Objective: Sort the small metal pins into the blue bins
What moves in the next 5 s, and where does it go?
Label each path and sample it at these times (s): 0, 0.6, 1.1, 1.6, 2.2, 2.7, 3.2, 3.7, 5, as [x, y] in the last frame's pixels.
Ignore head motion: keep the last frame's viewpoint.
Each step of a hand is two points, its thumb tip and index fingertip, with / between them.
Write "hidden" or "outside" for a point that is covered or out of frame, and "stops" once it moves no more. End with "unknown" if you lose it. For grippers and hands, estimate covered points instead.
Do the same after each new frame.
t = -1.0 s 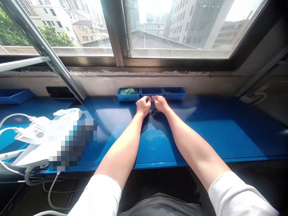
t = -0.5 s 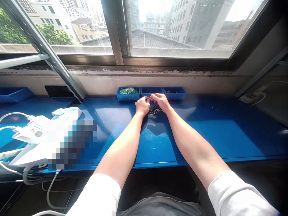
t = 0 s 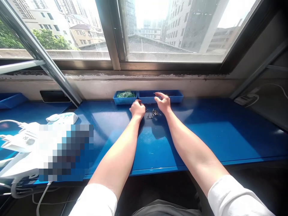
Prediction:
small metal pin: hidden hidden hidden [149, 104] [147, 104] [147, 102] [150, 98] hidden hidden
left hand: [141, 104]/[141, 101] [144, 106]/[143, 104] [146, 111]/[148, 109] [147, 109]/[148, 108] [146, 105]/[146, 101] [147, 105]/[148, 103] [145, 105]/[144, 102] [143, 106]/[145, 104] [144, 108]/[145, 105]
right hand: [155, 97]/[155, 94] [151, 104]/[153, 95] [154, 102]/[153, 100] [153, 103]/[151, 102] [147, 106]/[146, 106] [150, 105]/[147, 102] [152, 101]/[150, 96] [151, 103]/[152, 94] [146, 108]/[147, 103]

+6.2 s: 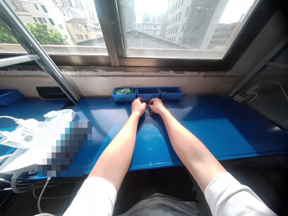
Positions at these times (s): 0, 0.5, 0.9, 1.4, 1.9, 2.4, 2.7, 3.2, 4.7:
small metal pin: [148, 104] [146, 100] [147, 97] [147, 98] hidden hidden hidden hidden hidden
right hand: [149, 105]/[149, 104] [148, 101]/[148, 102] [148, 101]/[147, 100] [150, 100]/[147, 98] [148, 101]/[151, 89] [150, 100]/[149, 95] [145, 111]/[144, 105] [142, 110]/[142, 105] [148, 99]/[147, 101]

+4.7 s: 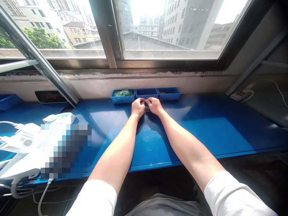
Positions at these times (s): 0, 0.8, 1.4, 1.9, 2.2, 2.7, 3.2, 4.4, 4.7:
small metal pin: [145, 101] [145, 99] [150, 95] hidden hidden hidden hidden hidden hidden
right hand: [146, 100]/[145, 103] [146, 97]/[146, 99] [152, 94]/[150, 94] [155, 100]/[159, 90] [154, 102]/[158, 92] [146, 105]/[149, 104] [145, 106]/[145, 107] [147, 95]/[148, 99] [147, 96]/[147, 101]

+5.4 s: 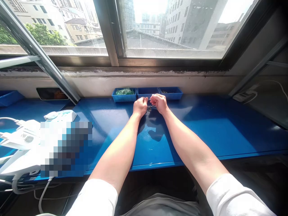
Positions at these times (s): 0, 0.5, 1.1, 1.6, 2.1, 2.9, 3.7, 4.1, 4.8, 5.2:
small metal pin: [149, 99] [160, 90] hidden hidden hidden hidden hidden hidden hidden hidden
small metal pin: hidden hidden hidden [147, 105] [145, 102] [150, 99] [159, 90] hidden hidden hidden
left hand: [147, 97]/[148, 101] [141, 102]/[142, 100] [143, 103]/[143, 101] [143, 103]/[143, 101] [143, 102]/[145, 102] [147, 100]/[149, 101] [144, 99]/[144, 99] [143, 103]/[145, 101] [145, 105]/[147, 104] [146, 107]/[148, 106]
right hand: [153, 95]/[151, 98] [159, 97]/[160, 91] [156, 99]/[161, 91] [146, 106]/[147, 106] [146, 102]/[144, 103] [151, 93]/[151, 103] [160, 94]/[159, 90] [160, 97]/[164, 88] [147, 106]/[148, 107] [148, 107]/[147, 107]

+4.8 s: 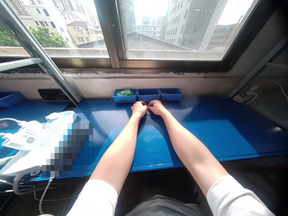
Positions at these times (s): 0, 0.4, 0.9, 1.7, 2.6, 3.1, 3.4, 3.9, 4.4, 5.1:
small metal pin: hidden hidden [149, 107] [149, 100] [159, 91] hidden hidden hidden hidden hidden
small metal pin: hidden hidden hidden hidden [152, 108] [152, 108] [151, 108] [150, 108] [150, 101] [150, 101]
right hand: [148, 107]/[148, 108] [148, 108]/[148, 108] [149, 106]/[149, 108] [150, 97]/[150, 100] [160, 95]/[160, 91] [161, 96]/[163, 91] [150, 108]/[150, 105] [150, 109]/[151, 110] [150, 103]/[150, 103] [153, 99]/[151, 99]

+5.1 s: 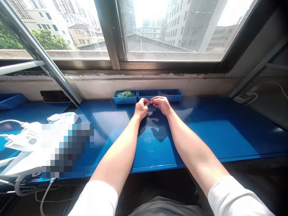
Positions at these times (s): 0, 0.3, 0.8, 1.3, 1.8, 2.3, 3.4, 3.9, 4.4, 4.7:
small metal pin: [150, 102] [149, 101] [149, 101] [152, 94] hidden hidden hidden hidden hidden hidden
small metal pin: [153, 110] [153, 110] [153, 110] [153, 110] [152, 110] [151, 109] [150, 102] [150, 101] [150, 102] [156, 93]
left hand: [148, 103]/[149, 103] [148, 103]/[149, 103] [147, 103]/[149, 102] [144, 103]/[145, 100] [143, 105]/[145, 103] [144, 106]/[146, 104] [150, 103]/[151, 103] [148, 102]/[149, 104] [148, 102]/[149, 103] [142, 104]/[143, 102]
right hand: [154, 100]/[151, 100] [151, 102]/[150, 100] [152, 104]/[150, 101] [155, 99]/[152, 96] [154, 106]/[152, 93] [153, 106]/[151, 105] [150, 101]/[151, 106] [151, 101]/[151, 104] [154, 102]/[151, 101] [159, 97]/[157, 93]

